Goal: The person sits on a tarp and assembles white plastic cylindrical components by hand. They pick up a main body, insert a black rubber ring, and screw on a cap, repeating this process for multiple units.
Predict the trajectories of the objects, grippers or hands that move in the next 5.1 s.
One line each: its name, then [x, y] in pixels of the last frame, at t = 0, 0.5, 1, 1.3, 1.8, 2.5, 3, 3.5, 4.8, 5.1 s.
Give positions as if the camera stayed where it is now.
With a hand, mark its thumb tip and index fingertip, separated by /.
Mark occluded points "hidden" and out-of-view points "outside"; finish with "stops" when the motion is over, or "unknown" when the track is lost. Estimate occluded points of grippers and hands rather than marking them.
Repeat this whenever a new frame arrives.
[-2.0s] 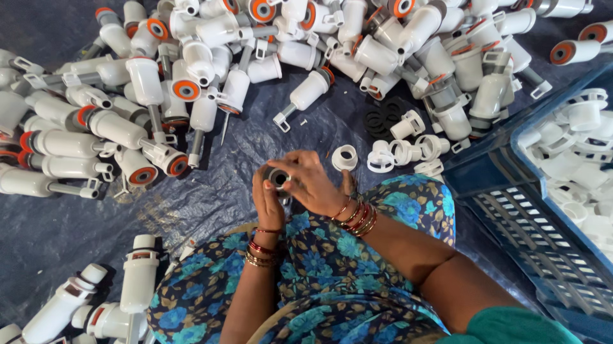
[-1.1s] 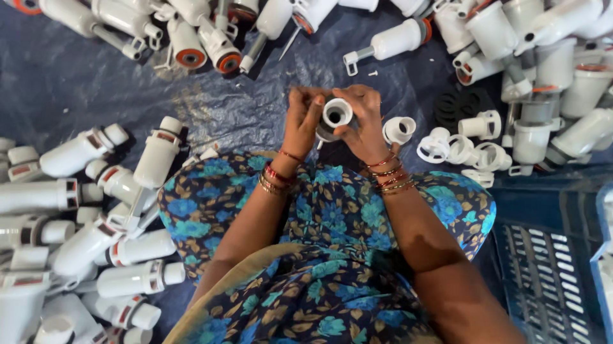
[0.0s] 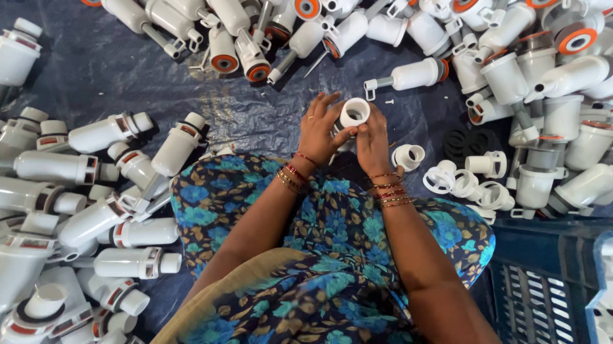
white valve assembly with cap: [352, 117] [248, 93] hidden hidden hidden hidden hidden hidden hidden hidden
white valve body with orange seal: [305, 40] [305, 40] [305, 40] [305, 40] [338, 136] [362, 306] [287, 142] [321, 160] [301, 129] [326, 118]
left hand: [356, 131]/[346, 102] [264, 102]/[235, 78] [297, 69]/[290, 49] [288, 62]/[282, 41] [329, 207]/[336, 183] outside/[275, 327] [253, 160]/[258, 140] [270, 162]/[289, 150] [299, 149]/[293, 140] [305, 140]/[304, 128]
right hand: [361, 124]/[357, 106] [369, 131]/[373, 104] [361, 122]/[368, 112] [355, 122]/[361, 114] [326, 171]/[330, 145] [391, 328]/[414, 318] [361, 191]/[402, 139] [418, 150]/[408, 126] [532, 96]/[570, 77] [463, 135]/[470, 135]

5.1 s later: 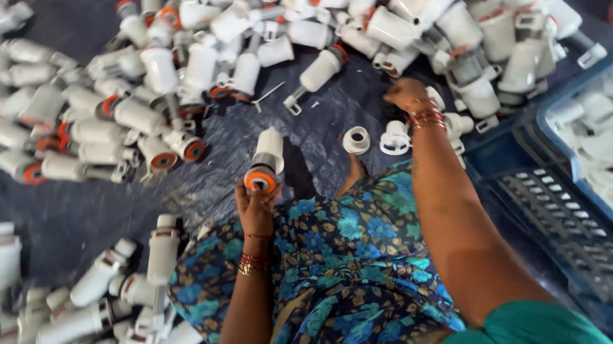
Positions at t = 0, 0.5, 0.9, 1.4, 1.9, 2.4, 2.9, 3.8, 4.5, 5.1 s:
white valve body with orange seal: [267, 158] [282, 160] [270, 160] [276, 153] [280, 155] [278, 155] [278, 151] [280, 155] stops
white slotted threaded cap: [356, 140] [335, 130] [282, 181] [286, 182] [290, 189] [290, 184] [292, 192] [297, 194] [296, 195] [294, 200]
left hand: [256, 184]/[252, 176] [267, 180]/[268, 172] [274, 179]/[278, 168] [267, 177]/[275, 169] [275, 178]/[282, 170] [275, 180]/[275, 172] [282, 184]/[277, 174] [289, 187]/[281, 179] stops
right hand: [386, 104]/[392, 101] [341, 137]/[335, 118] [277, 204]/[273, 172] [284, 196]/[283, 162] [291, 176]/[286, 164] [293, 173]/[288, 162] [290, 181]/[287, 170] [289, 186]/[288, 172] stops

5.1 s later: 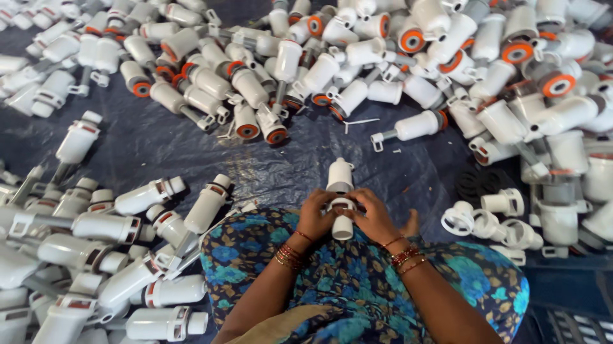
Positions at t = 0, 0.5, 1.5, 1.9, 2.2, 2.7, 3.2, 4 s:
white valve body with orange seal: [340, 178] [338, 177] [337, 179] [341, 185] [336, 226] [337, 236] stops
white slotted threaded cap: [342, 222] [342, 224] [342, 222] [342, 229] [339, 293] [342, 300] [342, 292] [340, 277]
left hand: [339, 208]/[336, 196] [339, 212]/[338, 200] [344, 209]/[342, 197] [343, 217]/[341, 205] [341, 283]/[338, 263] [341, 293]/[338, 274] [340, 288]/[338, 269] [340, 270]/[334, 262]
right hand: [342, 211]/[345, 196] [340, 213]/[344, 200] [342, 210]/[348, 198] [338, 217]/[345, 207] [345, 277]/[349, 261] [345, 285]/[352, 266] [345, 282]/[349, 265] [353, 264]/[346, 255]

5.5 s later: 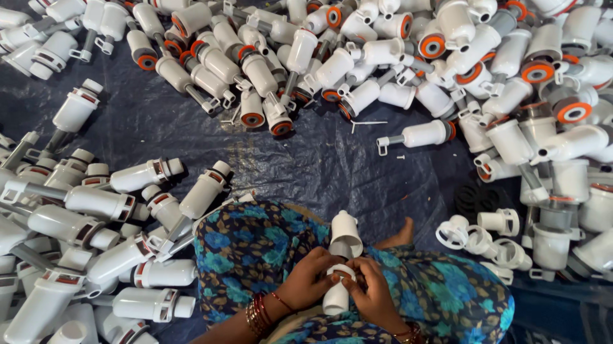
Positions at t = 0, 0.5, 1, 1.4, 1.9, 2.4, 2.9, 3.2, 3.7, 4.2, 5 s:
white valve body with orange seal: [345, 236] [346, 233] [348, 228] [348, 224] [362, 180] [364, 173] [358, 181] [366, 189] [368, 197] [373, 200] [365, 199]
white slotted threaded cap: [337, 292] [340, 297] [342, 297] [339, 283] [348, 215] [316, 149] [330, 158] [347, 162] [352, 162] [353, 170] [341, 171]
left hand: [336, 277]/[341, 263] [339, 287]/[344, 262] [340, 287]/[348, 266] [337, 270]/[336, 254] [352, 233]/[350, 178] [302, 143]/[329, 142] [341, 155]/[340, 145] [362, 172]/[362, 152] [374, 171]/[370, 157] [371, 179]/[368, 161] [360, 178]/[353, 162]
right hand: [343, 275]/[346, 265] [345, 290]/[352, 269] [345, 290]/[353, 264] [349, 278]/[357, 257] [368, 217]/[379, 185] [363, 195]/[380, 163] [352, 201]/[371, 162] [348, 205]/[369, 167] [350, 213]/[369, 169] [355, 222]/[368, 173] [347, 224]/[359, 179]

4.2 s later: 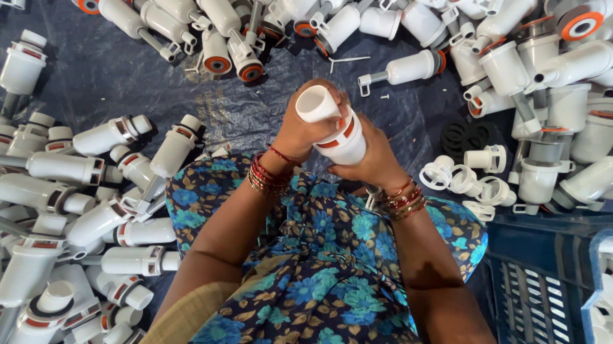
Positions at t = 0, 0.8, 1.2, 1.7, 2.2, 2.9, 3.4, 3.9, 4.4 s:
white valve body with orange seal: [346, 143] [338, 142] [344, 145] [347, 140] [341, 155] [332, 124] [321, 189] [330, 130] [338, 123]
white slotted threaded cap: [322, 111] [309, 113] [323, 110] [331, 105] [320, 119] [306, 106] [273, 190] [327, 119] [334, 115]
left hand: [340, 120]/[336, 99] [328, 120]/[320, 102] [337, 125]/[331, 92] [348, 127]/[341, 96] [350, 126]/[347, 102] [326, 106]/[314, 89] [313, 202]/[308, 178] [347, 126]/[336, 107] [349, 131]/[341, 109]
right hand: [328, 167]/[340, 113] [321, 171]/[331, 121] [324, 169]/[335, 116] [326, 171]/[340, 113] [326, 170]/[332, 114] [313, 143]/[345, 109] [306, 217]/[312, 155] [414, 117]/[432, 122] [460, 126]/[467, 127]

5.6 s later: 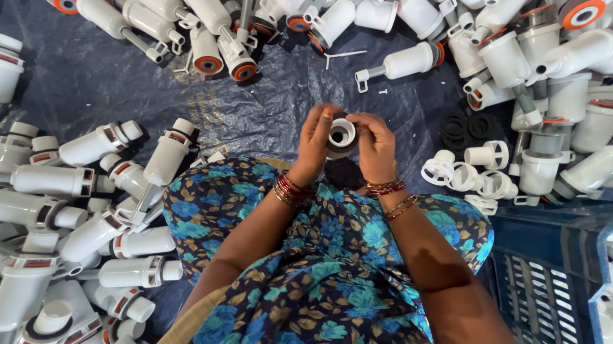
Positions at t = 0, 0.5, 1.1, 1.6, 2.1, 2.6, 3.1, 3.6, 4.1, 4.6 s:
white valve body with orange seal: [340, 143] [336, 147] [306, 133] [240, 140] [159, 149] stops
white slotted threaded cap: [341, 134] [338, 133] [284, 132] [232, 127] [170, 122] stops
white valve body with orange seal: [506, 59] [506, 59] [506, 59] [506, 59] [508, 47] [372, 136] [328, 112] [334, 120] [327, 111] [331, 117]
white slotted threaded cap: [487, 155] [487, 155] [487, 155] [487, 155] [487, 155] [487, 155] [487, 155] [478, 102] [338, 146] [335, 152]
black rubber ring: [341, 149] [333, 146] [272, 145] [241, 138] [207, 131] [168, 123] stops
left hand: [326, 113]/[339, 114] [337, 138]/[338, 112] [326, 139]/[306, 116] [256, 119]/[213, 97] [309, 136]/[302, 119] [351, 163]/[333, 117] [312, 137]/[305, 130] [321, 135]/[323, 126] [327, 143]/[333, 131] [324, 144]/[326, 131]
right hand: [360, 123]/[350, 117] [351, 142]/[342, 113] [346, 125]/[352, 99] [516, 87]/[553, 76] [489, 104]/[497, 97] [408, 133]/[401, 120] [482, 133]/[505, 120] [475, 127]/[486, 107] [351, 144]/[349, 129] [348, 145]/[350, 136]

